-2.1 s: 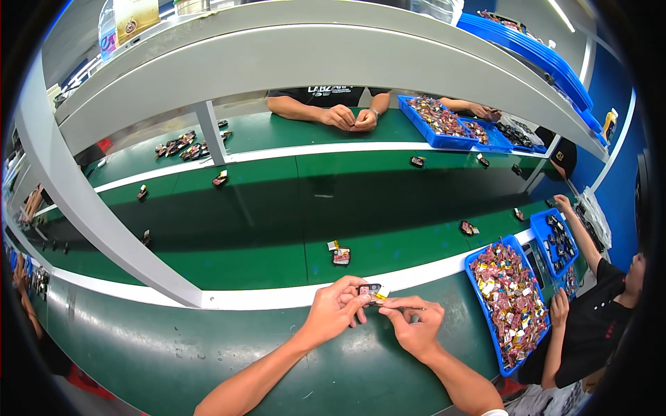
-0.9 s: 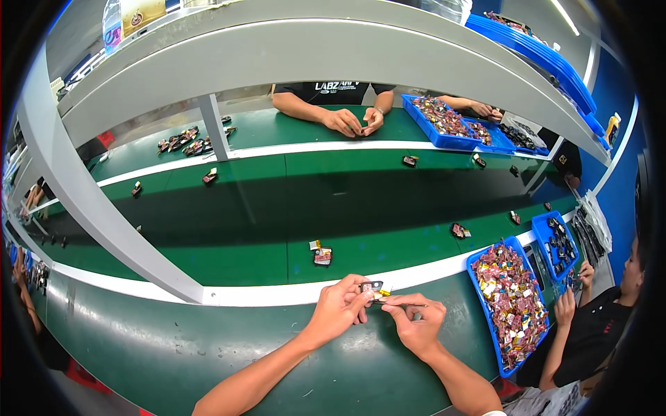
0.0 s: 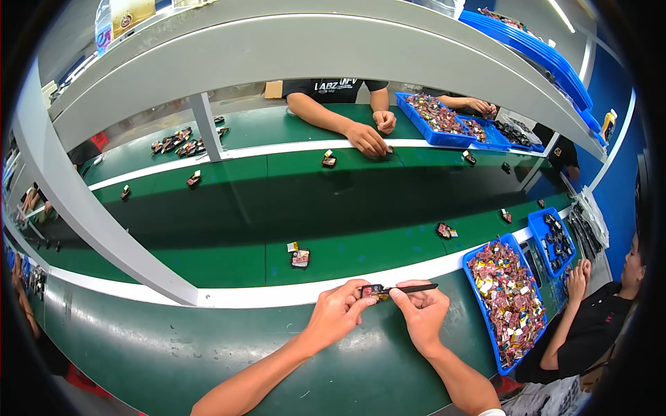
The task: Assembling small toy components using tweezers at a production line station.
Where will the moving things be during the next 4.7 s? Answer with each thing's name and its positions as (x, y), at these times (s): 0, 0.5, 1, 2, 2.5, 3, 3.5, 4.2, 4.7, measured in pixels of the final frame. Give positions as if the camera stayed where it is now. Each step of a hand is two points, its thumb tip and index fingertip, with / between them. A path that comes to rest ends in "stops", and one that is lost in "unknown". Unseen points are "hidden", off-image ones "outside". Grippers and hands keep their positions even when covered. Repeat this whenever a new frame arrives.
black tweezers: (410, 289) (408, 289) (403, 300) (390, 309) (401, 293) (397, 293) (393, 293) (402, 291) (400, 290)
small toy circuit assembly: (373, 292) (374, 296) (366, 289) (364, 294) (345, 268) (329, 274) stops
small toy circuit assembly: (300, 257) (300, 257) (300, 257) (300, 257) (300, 257) (250, 270) (284, 271) (376, 299) (371, 301)
left hand: (370, 302)/(369, 287) (372, 304)/(372, 291) (365, 290)/(365, 285) (358, 289)/(358, 286) (339, 248)/(339, 249) (233, 249)/(223, 266) (271, 251)/(267, 255) (360, 291)/(357, 290) (359, 291)/(357, 290)
right hand: (395, 290)/(398, 286) (394, 291)/(397, 286) (388, 300)/(394, 297) (375, 307)/(379, 306) (389, 293)/(392, 289) (383, 294)/(388, 289) (382, 297)/(386, 290) (388, 295)/(392, 292) (387, 294)/(390, 290)

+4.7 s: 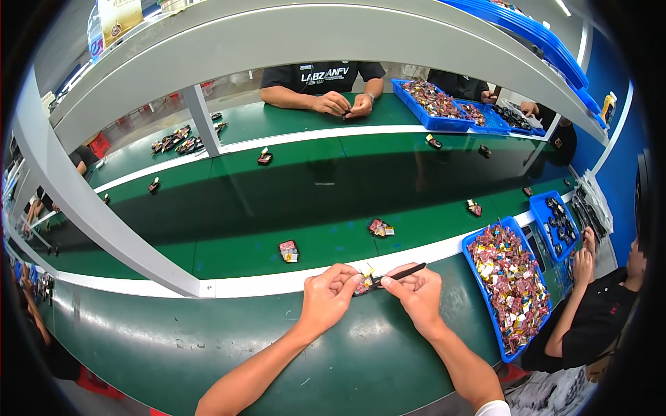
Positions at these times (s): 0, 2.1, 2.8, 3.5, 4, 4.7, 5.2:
black tweezers: (399, 275) (399, 277) (399, 276) (402, 276) (401, 284) (401, 283) (397, 290)

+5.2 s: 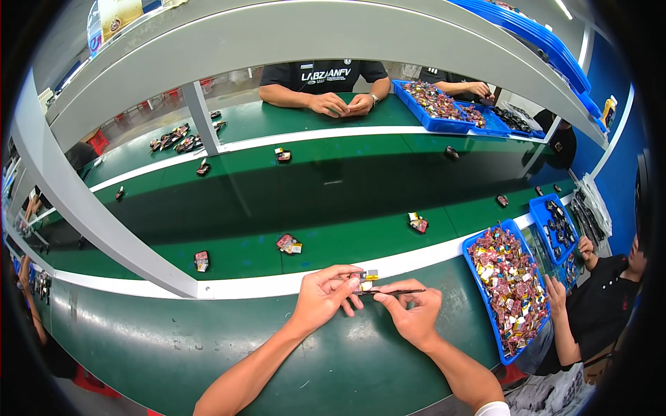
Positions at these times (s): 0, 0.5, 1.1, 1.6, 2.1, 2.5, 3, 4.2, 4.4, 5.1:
black tweezers: (395, 292) (393, 301) (400, 287) (391, 285) (394, 278) (402, 280) (398, 286) (402, 279) stops
small toy circuit assembly: (363, 283) (363, 286) (343, 253) (321, 236) stops
small toy circuit assembly: (288, 244) (288, 244) (288, 244) (263, 251) (297, 262) (397, 282) (366, 268) (377, 273) stops
left hand: (356, 281)/(363, 271) (358, 282)/(363, 273) (339, 252)/(340, 248) (249, 237)/(246, 234) (275, 248)/(274, 247) (359, 274)/(357, 274) (354, 271)/(350, 269) (359, 276)/(363, 270) stops
right hand: (379, 294)/(384, 290) (376, 298)/(380, 298) (380, 286)/(385, 282) (376, 285)/(381, 280) (379, 281)/(386, 277) (385, 283)/(390, 278) (383, 288)/(389, 282) (388, 283)/(392, 276) (388, 284)/(392, 278) (385, 285)/(390, 281)

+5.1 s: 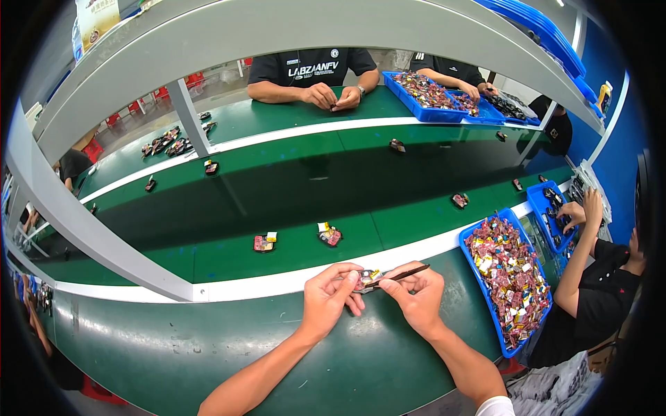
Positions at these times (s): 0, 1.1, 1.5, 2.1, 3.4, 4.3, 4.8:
black tweezers: (400, 276) (399, 276) (400, 277) (399, 279) (396, 281) (398, 285) (392, 297)
right hand: (382, 281)/(386, 277) (381, 280)/(385, 274) (381, 282)/(385, 276) (382, 282)/(386, 275) (379, 285)/(384, 279) (381, 289)/(385, 287) (377, 292)/(380, 293)

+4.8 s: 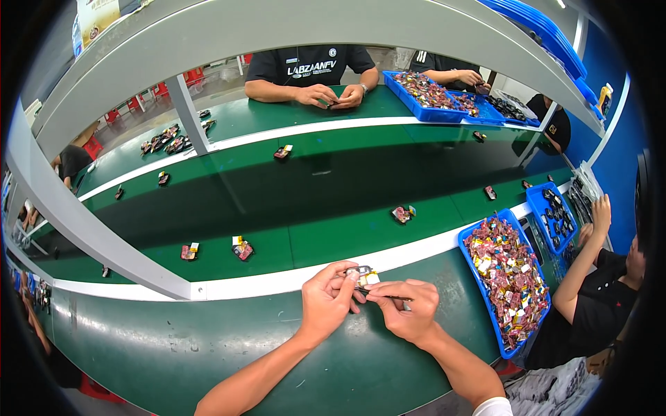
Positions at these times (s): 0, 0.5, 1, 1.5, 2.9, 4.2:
black tweezers: (389, 296) (405, 274) (387, 278) (388, 279) (391, 275) (396, 277)
small toy circuit assembly: (363, 278) (341, 243) (204, 255) stops
small toy circuit assembly: (242, 250) (242, 250) (224, 250) (227, 239) (355, 277) (361, 283)
left hand: (356, 275)/(358, 266) (337, 234)/(337, 231) (219, 252)/(213, 267) (221, 236)/(217, 245) (349, 274)/(349, 268) (351, 276)/(358, 271)
right hand: (375, 292)/(377, 293) (387, 274)/(391, 271) (373, 279)/(379, 274) stops

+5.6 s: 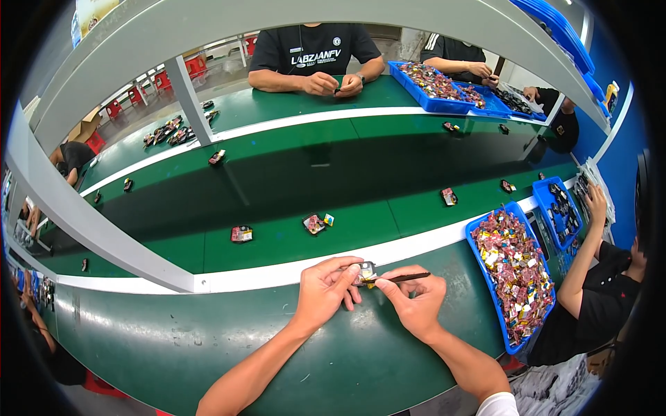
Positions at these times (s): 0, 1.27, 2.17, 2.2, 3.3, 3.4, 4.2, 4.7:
black tweezers: (402, 279) (390, 288) (397, 257) (400, 258) (410, 261) (409, 264) stops
small toy circuit assembly: (365, 275) (361, 271) (334, 215) stops
small toy circuit assembly: (316, 224) (316, 224) (316, 224) (316, 224) (368, 266) (368, 267) (374, 268) (374, 267)
left hand: (357, 268)/(363, 261) (359, 272)/(362, 261) (260, 207)/(247, 204) (263, 212)/(252, 210) (362, 257)/(359, 258) (363, 258)/(359, 258) (368, 260)/(367, 257) (363, 259)/(371, 254)
right hand: (381, 280)/(385, 276) (375, 286)/(379, 285) (389, 258)/(391, 254) (389, 259)/(393, 255) (396, 263)/(401, 257) (392, 268)/(398, 263) stops

